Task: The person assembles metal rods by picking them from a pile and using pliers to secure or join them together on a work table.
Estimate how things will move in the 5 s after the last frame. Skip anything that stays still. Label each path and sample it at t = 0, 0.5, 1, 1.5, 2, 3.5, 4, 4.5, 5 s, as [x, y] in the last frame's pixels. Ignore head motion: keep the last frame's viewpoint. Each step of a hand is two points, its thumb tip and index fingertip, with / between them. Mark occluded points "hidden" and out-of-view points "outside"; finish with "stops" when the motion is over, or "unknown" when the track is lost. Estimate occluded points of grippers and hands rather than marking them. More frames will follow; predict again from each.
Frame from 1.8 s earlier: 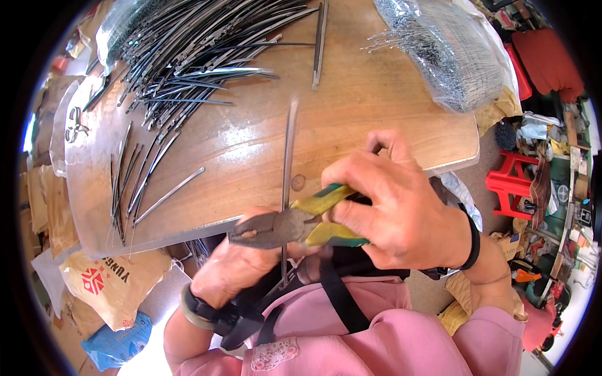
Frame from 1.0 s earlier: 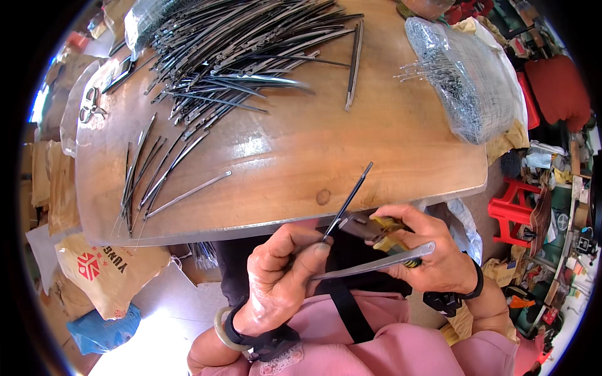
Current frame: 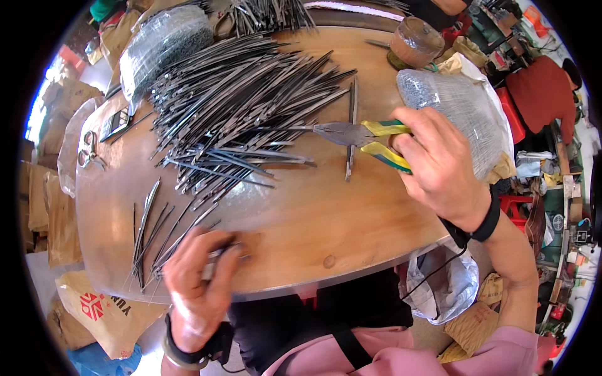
yellow-green handled pliers: [365, 137] [510, 186] [467, 215] [484, 226] [405, 254] [372, 298] [365, 295] [379, 171] [521, 133]
hinged metal rod pair: [352, 127] [356, 171] [312, 232] [292, 260] [354, 254] [322, 269] [344, 297] [164, 273] hidden
thin wire: hidden [446, 216] [421, 252] [389, 289] [364, 295] hidden hidden hidden hidden
left hand: [231, 253]/[228, 236] [316, 206]/[317, 191] [270, 320]/[271, 287] [319, 309]/[304, 309] [334, 312]/[332, 309] [329, 294]/[337, 296] [326, 300]/[327, 300] [174, 291]/[171, 282] [256, 139]/[251, 128]
right hand: [411, 161]/[407, 146] [475, 213]/[476, 202] [476, 236]/[466, 230] [463, 262]/[458, 247] [381, 292]/[384, 283] [386, 301]/[390, 282] [379, 317]/[377, 297] [402, 193]/[406, 181] [441, 190]/[455, 173]

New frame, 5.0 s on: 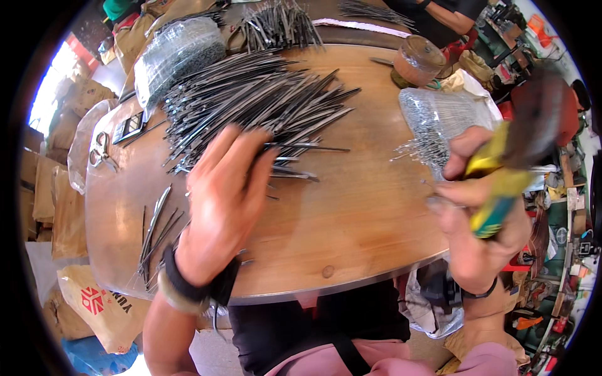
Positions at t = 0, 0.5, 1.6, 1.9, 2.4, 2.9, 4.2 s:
yellow-green handled pliers: [513, 155] [463, 220] [385, 264] [399, 259] [396, 262] [349, 283] [333, 303]
hinged metal rod pair: hidden [284, 157] [283, 266] [279, 269] [287, 268] [316, 269] [305, 288]
thin wire: hidden [432, 246] [345, 297] [352, 297] [355, 298] [332, 318] hidden
left hand: [266, 155]/[262, 145] [241, 221]/[239, 223] [317, 316]/[318, 311] [317, 320]/[318, 317] [321, 324]/[322, 321] [317, 316]/[326, 307] [291, 301]/[286, 297]
right hand: [434, 210]/[447, 194] [448, 246]/[441, 243] [390, 278]/[392, 269] [400, 277]/[402, 266] [399, 280]/[406, 267] [385, 295]/[376, 281] [358, 323]/[357, 302]

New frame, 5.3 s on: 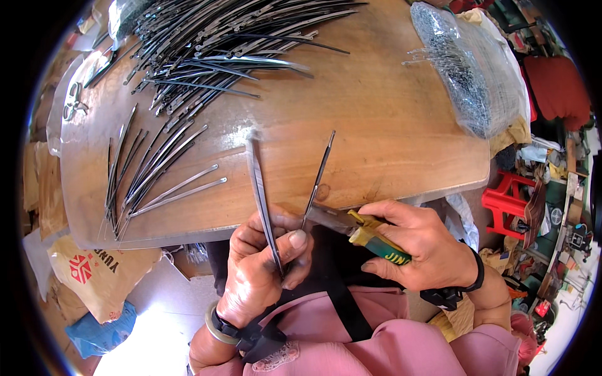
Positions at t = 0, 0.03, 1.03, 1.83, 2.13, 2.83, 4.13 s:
yellow-green handled pliers: [359, 230] [356, 233] [434, 166] [390, 58] hidden [489, 156] [493, 169]
hinged metal rod pair: [268, 221] [274, 221] [199, 193] hidden hidden hidden hidden
hinged metal rod pair: hidden hidden hidden hidden [271, 10] [217, 104] [274, 158]
thin wire: hidden hidden hidden hidden [533, 104] [413, 197] [380, 219]
left hand: [300, 233]/[298, 228] [300, 233]/[298, 229] [246, 190]/[249, 187] [238, 29]/[236, 18] [242, 24]/[236, 23] [238, 257]/[268, 164] [305, 244]/[304, 233]
right hand: [368, 270]/[367, 238] [369, 268]/[365, 236] [411, 202]/[419, 189] [439, 87]/[441, 69] unknown

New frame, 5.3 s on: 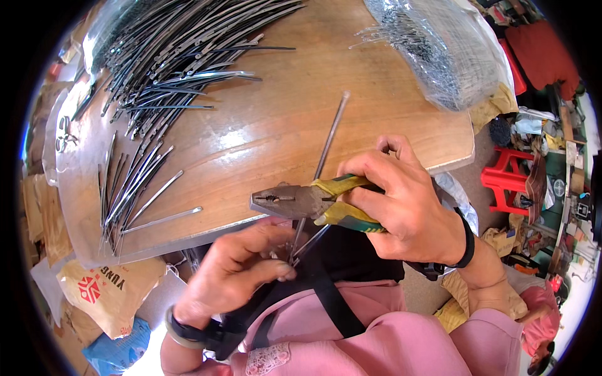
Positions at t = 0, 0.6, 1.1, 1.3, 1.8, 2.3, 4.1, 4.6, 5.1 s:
yellow-green handled pliers: [322, 202] [366, 204] [324, 237] [277, 233] [320, 75] [411, 14] [461, 134] [305, 198] [289, 255]
hinged metal rod pair: [318, 179] [255, 201] [301, 234] [227, 223] [136, 222] hidden hidden hidden hidden
hinged metal rod pair: hidden hidden hidden hidden hidden hidden [224, 186] [260, 182] [300, 211]
thin wire: hidden hidden hidden hidden hidden hidden [347, 210] [305, 238] [277, 300]
left hand: [289, 262]/[297, 243] [281, 230]/[291, 231] [271, 239]/[271, 240] [225, 235]/[221, 238] [140, 243]/[141, 240] [183, 77]/[182, 59] [284, 252]/[282, 246] [292, 267]/[292, 266] [301, 257]/[312, 249]
right hand: [372, 222]/[357, 200] [357, 228]/[362, 207] [351, 266]/[348, 239] [319, 258]/[315, 231] [356, 100]/[349, 75] [415, 43]/[418, 22] [411, 181]/[416, 167] [354, 214]/[342, 196] [339, 254]/[329, 242]

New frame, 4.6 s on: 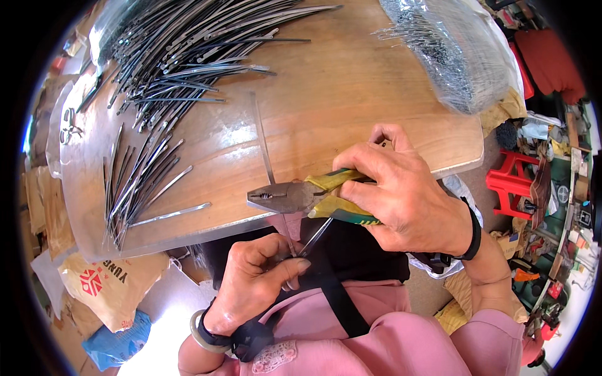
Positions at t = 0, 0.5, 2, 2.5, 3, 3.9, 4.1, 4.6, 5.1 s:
yellow-green handled pliers: [318, 196] [300, 253] [371, 115] [377, 64] [525, 112] [442, 125] [487, 110] [300, 175] [289, 209]
hinged metal rod pair: [271, 179] [313, 209] [157, 251] hidden hidden hidden hidden hidden hidden
hinged metal rod pair: hidden hidden hidden hidden [188, 56] [283, 202] [222, 209] [244, 195] [272, 186]
thin wire: [316, 236] [287, 298] hidden hidden hidden hidden hidden hidden hidden
thin wire: hidden hidden hidden hidden [432, 124] [383, 278] [358, 198] [315, 223] [278, 272]
small bunch of loose metal rods: hidden hidden hidden hidden [236, 29] [294, 51] stops
left hand: [301, 265]/[301, 264] [312, 255]/[323, 247] [156, 243]/[147, 245] [147, 127]/[140, 102] [165, 103]/[159, 108] [292, 294]/[325, 249] [287, 259]/[286, 245] [304, 261]/[305, 253] [287, 236]/[295, 228]
right hand: [366, 214]/[356, 195] [350, 254]/[341, 241] [385, 149]/[384, 120] [424, 87]/[423, 68] [477, 143]/[481, 133] [454, 187]/[442, 172] [455, 172]/[452, 153] [359, 195]/[350, 168] [352, 219]/[336, 201]

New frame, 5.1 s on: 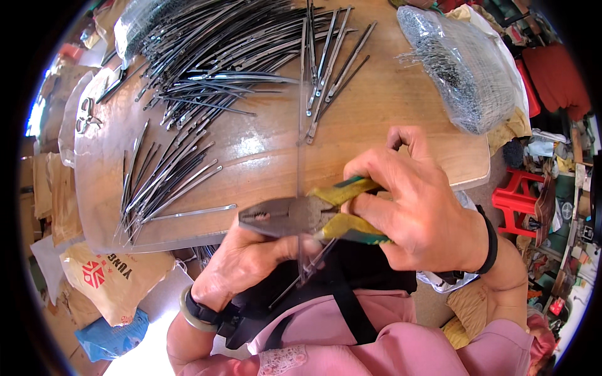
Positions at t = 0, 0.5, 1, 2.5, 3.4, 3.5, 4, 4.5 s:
yellow-green handled pliers: [318, 214] [393, 209] [358, 241] [399, 150] [371, 172] [381, 161] [417, 54] [574, 128]
hinged metal rod pair: [301, 193] [302, 210] [331, 236] [164, 216] hidden hidden hidden hidden
hinged metal rod pair: hidden hidden hidden hidden hidden hidden [183, 136] [229, 168]
bunch of wired metal rods: [160, 183] [160, 183] [160, 183] [160, 183] [137, 182] [143, 176] [131, 186] [131, 186]
left hand: [312, 240]/[319, 233] [313, 227]/[321, 227] [308, 236]/[308, 239] [180, 245]/[176, 227] [138, 205]/[128, 186] [154, 185]/[141, 162] [180, 145]/[181, 135] [206, 229]/[205, 231]
right hand: [375, 226]/[363, 209] [393, 235]/[396, 210] [375, 269]/[375, 244] [382, 186]/[391, 181] [366, 202]/[369, 183] [375, 192]/[378, 175] [433, 81]/[429, 65] [552, 131]/[549, 119]

